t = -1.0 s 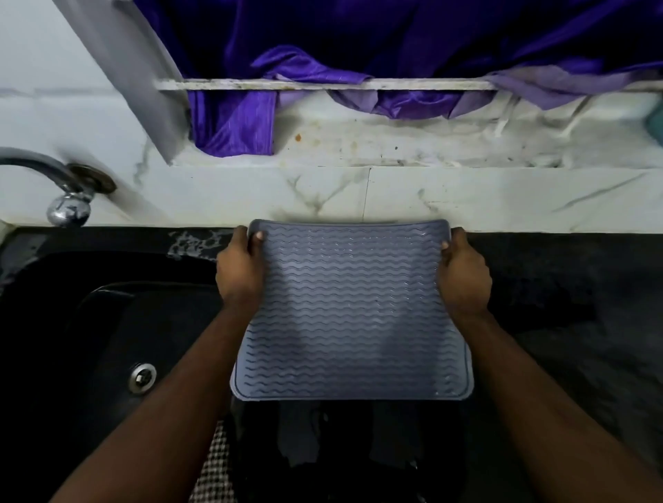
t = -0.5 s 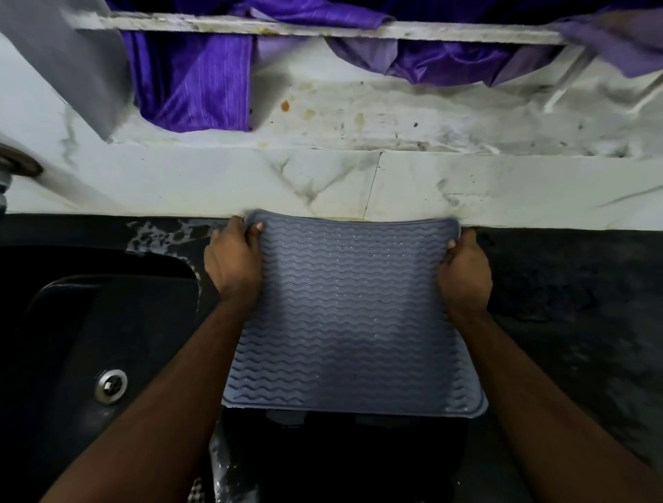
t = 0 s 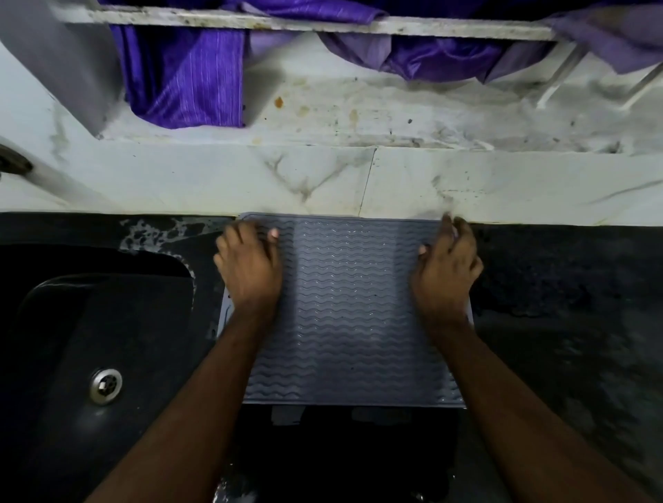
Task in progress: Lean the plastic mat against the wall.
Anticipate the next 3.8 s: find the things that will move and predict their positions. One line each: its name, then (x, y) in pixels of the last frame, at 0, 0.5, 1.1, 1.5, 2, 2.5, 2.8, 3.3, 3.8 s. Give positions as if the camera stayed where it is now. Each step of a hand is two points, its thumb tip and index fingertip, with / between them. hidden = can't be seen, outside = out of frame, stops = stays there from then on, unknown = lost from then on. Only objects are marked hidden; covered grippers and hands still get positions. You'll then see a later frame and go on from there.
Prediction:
left hand: (269, 230)/(250, 232) (323, 263)/(284, 232) (328, 265)/(286, 232) (330, 262)/(288, 227) (330, 263)/(288, 227) (308, 358)/(269, 313) (311, 360)/(271, 315) (312, 359)/(271, 312) (317, 355)/(277, 312)
right hand: (428, 246)/(450, 222) (350, 284)/(366, 248) (356, 284)/(370, 248) (355, 282)/(370, 246) (354, 280)/(367, 245) (315, 328)/(345, 274) (321, 351)/(336, 305) (326, 351)/(335, 299) (340, 351)/(336, 301)

